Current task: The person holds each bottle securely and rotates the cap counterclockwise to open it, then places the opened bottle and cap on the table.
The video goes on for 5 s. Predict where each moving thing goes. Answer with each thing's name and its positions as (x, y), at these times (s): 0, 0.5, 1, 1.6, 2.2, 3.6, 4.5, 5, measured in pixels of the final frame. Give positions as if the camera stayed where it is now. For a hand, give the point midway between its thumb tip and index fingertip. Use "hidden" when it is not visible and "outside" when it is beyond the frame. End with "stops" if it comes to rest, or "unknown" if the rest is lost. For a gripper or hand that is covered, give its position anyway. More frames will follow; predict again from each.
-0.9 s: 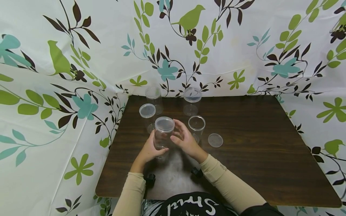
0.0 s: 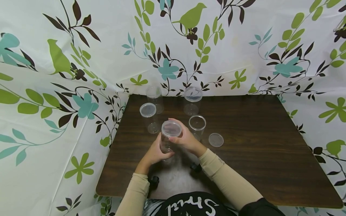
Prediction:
right hand: (167, 129) (171, 127) (173, 129) (171, 128) (170, 128) (172, 131) (173, 127) (175, 129)

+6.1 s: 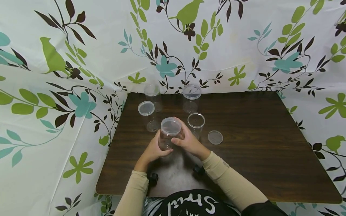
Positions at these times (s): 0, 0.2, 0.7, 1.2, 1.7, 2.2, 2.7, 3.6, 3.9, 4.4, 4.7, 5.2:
round translucent jar lid: (171, 125) (174, 127) (174, 127) (164, 122) (165, 122) (170, 126) (173, 128) (163, 124) (164, 125) (166, 127) (173, 128) (173, 128)
left hand: (168, 141) (169, 141) (170, 141) (163, 138) (164, 138) (168, 141) (170, 142) (162, 139) (161, 138) (165, 141) (170, 142) (170, 143)

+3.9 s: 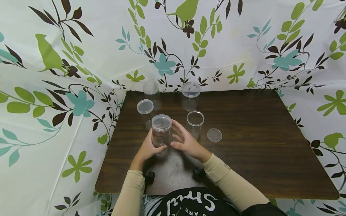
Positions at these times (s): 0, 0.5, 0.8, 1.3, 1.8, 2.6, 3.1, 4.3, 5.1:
clear plastic jar: (161, 137) (164, 140) (169, 142) (169, 142) (163, 138) (163, 138) (166, 141) (166, 129) (169, 125)
round translucent jar lid: (163, 124) (166, 125) (172, 127) (172, 127) (165, 123) (163, 123) (168, 126) (207, 109) (225, 110)
left hand: (160, 137) (164, 139) (169, 141) (170, 142) (164, 139) (163, 139) (168, 141) (167, 131) (169, 128)

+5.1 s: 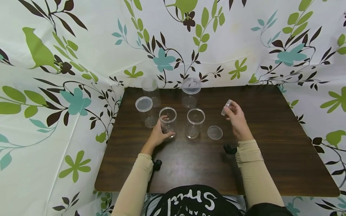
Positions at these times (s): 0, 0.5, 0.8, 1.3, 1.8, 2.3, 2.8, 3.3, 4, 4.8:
round translucent jar lid: (227, 108) (229, 121) (229, 122) stops
clear plastic jar: (147, 113) (147, 113) (147, 113) (147, 113) (147, 113) (148, 114) (135, 123) (144, 134) (154, 139) (156, 139)
round translucent jar lid: (144, 104) (144, 104) (144, 104) (144, 104) (144, 104) (144, 104) (128, 108) (140, 121) (155, 127) (156, 126)
left hand: (169, 126) (169, 126) (169, 127) (159, 132) (142, 119) (146, 113) (133, 121) (143, 132) (152, 136) (153, 135)
right hand: (228, 103) (230, 121) (229, 122) (233, 118) (235, 118) (239, 117) (242, 104) (176, 127) (150, 126) (149, 127)

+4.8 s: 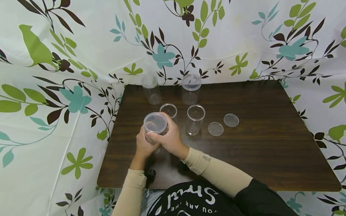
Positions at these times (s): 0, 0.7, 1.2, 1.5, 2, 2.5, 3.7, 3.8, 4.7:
clear plastic jar: (156, 136) (156, 140) (152, 135) (151, 135) (156, 140) (151, 135) (151, 137) (149, 136) (153, 138)
round translucent jar lid: (155, 123) (153, 125) (149, 124) (148, 123) (154, 127) (146, 123) (147, 125) (144, 124) (151, 126)
left hand: (153, 132) (155, 139) (151, 135) (149, 134) (155, 138) (149, 135) (149, 136) (147, 136) (152, 137)

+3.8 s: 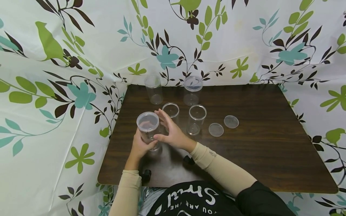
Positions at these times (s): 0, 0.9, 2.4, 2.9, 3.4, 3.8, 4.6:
round translucent jar lid: (148, 121) (155, 123) (154, 123) (157, 122) (146, 118) (149, 121) (148, 120)

